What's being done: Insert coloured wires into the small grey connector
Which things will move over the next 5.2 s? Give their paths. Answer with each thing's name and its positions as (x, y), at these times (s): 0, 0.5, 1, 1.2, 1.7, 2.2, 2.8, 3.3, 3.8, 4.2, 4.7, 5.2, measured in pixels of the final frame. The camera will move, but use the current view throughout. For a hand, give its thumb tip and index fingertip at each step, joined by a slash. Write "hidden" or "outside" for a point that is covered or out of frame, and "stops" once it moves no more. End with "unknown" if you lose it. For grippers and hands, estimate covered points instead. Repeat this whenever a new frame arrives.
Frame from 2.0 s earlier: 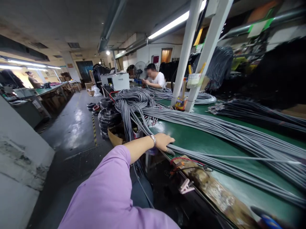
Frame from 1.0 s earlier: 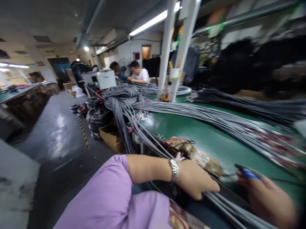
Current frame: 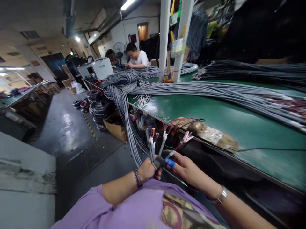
bunch of grey cables with coloured wire ends: (154, 154) (173, 157) (173, 161) (175, 163) (167, 153) (169, 153) (168, 150) (163, 144) (165, 147) (163, 144) (165, 143) (164, 141)
left hand: (163, 158)/(162, 166) (181, 173)/(178, 171) (182, 174)/(178, 173) (182, 176)/(181, 173) (180, 159)/(179, 159) (182, 164)/(172, 171) (185, 161)/(178, 163) (179, 149)/(174, 156) (180, 153)/(176, 161) (178, 149)/(174, 157) (181, 150)/(175, 158) (180, 147)/(176, 156)
right hand: (166, 160)/(166, 162) (171, 160)/(168, 161) (179, 160)/(175, 163) (179, 163)/(174, 164) (181, 157)/(184, 170) (180, 155)/(181, 163) (177, 151)/(179, 157) (180, 154)/(181, 160) (180, 151)/(180, 156) (178, 154)/(180, 159) (179, 147)/(179, 152) (180, 146)/(180, 152)

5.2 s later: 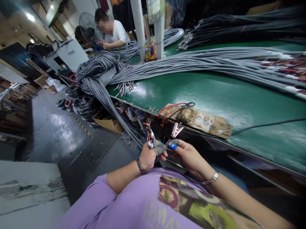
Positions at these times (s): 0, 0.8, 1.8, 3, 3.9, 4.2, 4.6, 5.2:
bunch of grey cables with coloured wire ends: (151, 139) (153, 144) (157, 132) (161, 130) (156, 134) (157, 134) (152, 138) (154, 137)
left hand: (168, 144)/(165, 152) (167, 148)/(164, 154) (167, 144)/(162, 144) (169, 144)/(168, 143) (173, 141)/(168, 147) (173, 141)/(169, 147) (169, 144)/(166, 150) (170, 140)/(170, 147)
right hand: (168, 143)/(169, 148) (163, 146)/(168, 149) (180, 128)/(175, 134) (184, 123)/(174, 131) (182, 124)/(172, 131) (183, 124)/(173, 130) (183, 127)/(173, 132) (182, 125)/(175, 130)

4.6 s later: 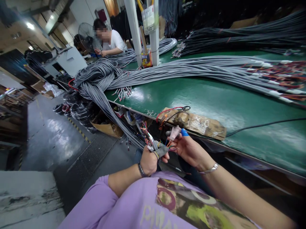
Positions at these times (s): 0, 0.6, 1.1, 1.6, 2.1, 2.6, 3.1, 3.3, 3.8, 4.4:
bunch of grey cables with coloured wire ends: (151, 142) (153, 141) (154, 145) (154, 145) (150, 141) (156, 137) (156, 139) (154, 140) (157, 138) (154, 140)
left hand: (168, 148)/(165, 153) (169, 143)/(168, 150) (171, 148)/(168, 154) (170, 150)/(168, 157) (166, 145)/(164, 153) (174, 143)/(170, 151) (173, 146)/(170, 154) (171, 146)/(169, 153) (173, 141)/(171, 150) (172, 144)/(170, 153)
right hand: (181, 131)/(171, 135) (179, 128)/(173, 134) (168, 145)/(169, 148) (166, 148)/(170, 152) (181, 136)/(174, 142) (180, 127)/(171, 133) (183, 126)/(172, 134) (177, 129)/(172, 134) (180, 127)/(169, 137) (184, 126)/(173, 132)

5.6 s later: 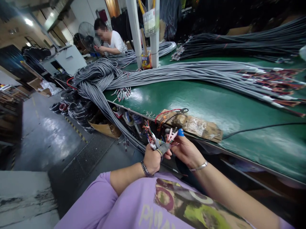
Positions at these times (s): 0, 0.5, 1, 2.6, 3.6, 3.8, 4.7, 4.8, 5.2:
bunch of grey cables with coloured wire ends: (153, 141) (151, 142) (160, 148) (155, 141) (152, 144) (158, 148) (150, 143) stops
left hand: (169, 142)/(168, 151) (168, 145)/(167, 153) (176, 158)/(170, 162) (172, 146)/(170, 152) (167, 148)/(166, 155) (175, 156)/(170, 159) (166, 146)/(163, 154) (169, 148)/(167, 155) (165, 147)/(165, 156)
right hand: (179, 129)/(167, 137) (181, 131)/(169, 140) (166, 152)/(168, 154) (183, 131)/(169, 139) (169, 152)/(169, 152) (168, 150)/(171, 155) (169, 146)/(169, 150) (166, 145)/(167, 151) (166, 146)/(169, 151)

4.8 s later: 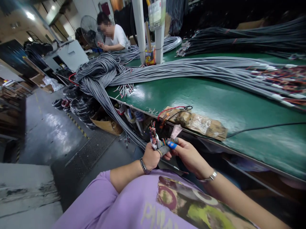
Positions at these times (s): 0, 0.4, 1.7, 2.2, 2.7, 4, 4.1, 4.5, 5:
bunch of grey cables with coloured wire ends: (154, 141) (153, 141) (159, 136) (154, 138) (156, 136) (154, 139) (155, 140) (154, 138) (158, 133)
left hand: (171, 145)/(169, 152) (168, 144)/(167, 153) (176, 142)/(171, 148) (172, 142)/(168, 150) (173, 139)/(171, 148) (171, 143)/(167, 152) (172, 144)/(168, 153) (171, 145)/(168, 152) (175, 141)/(170, 146)
right hand: (169, 142)/(170, 148) (168, 143)/(171, 148) (180, 125)/(171, 130) (178, 129)/(173, 134) (182, 126)/(167, 133) (172, 145)/(170, 146) (170, 144)/(170, 148) (182, 132)/(175, 137) (181, 125)/(173, 130)

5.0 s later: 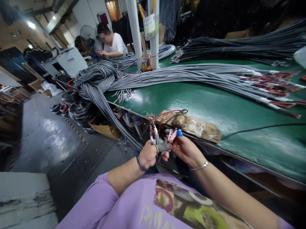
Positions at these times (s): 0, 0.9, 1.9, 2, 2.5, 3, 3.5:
bunch of grey cables with coloured wire ends: (155, 137) (153, 143) (155, 145) (153, 144) (154, 147) (147, 142) (149, 142)
left hand: (171, 144)/(167, 150) (170, 150)/(166, 157) (171, 152)/(166, 158) (169, 150)/(166, 156) (171, 155)/(167, 159) (162, 146)/(161, 151) (164, 148)/(163, 154)
right hand: (177, 129)/(169, 133) (182, 136)/(173, 141) (172, 149)/(169, 150) (171, 150)/(169, 150) (162, 148)/(167, 151) (166, 148)/(167, 151) (167, 149)/(169, 150)

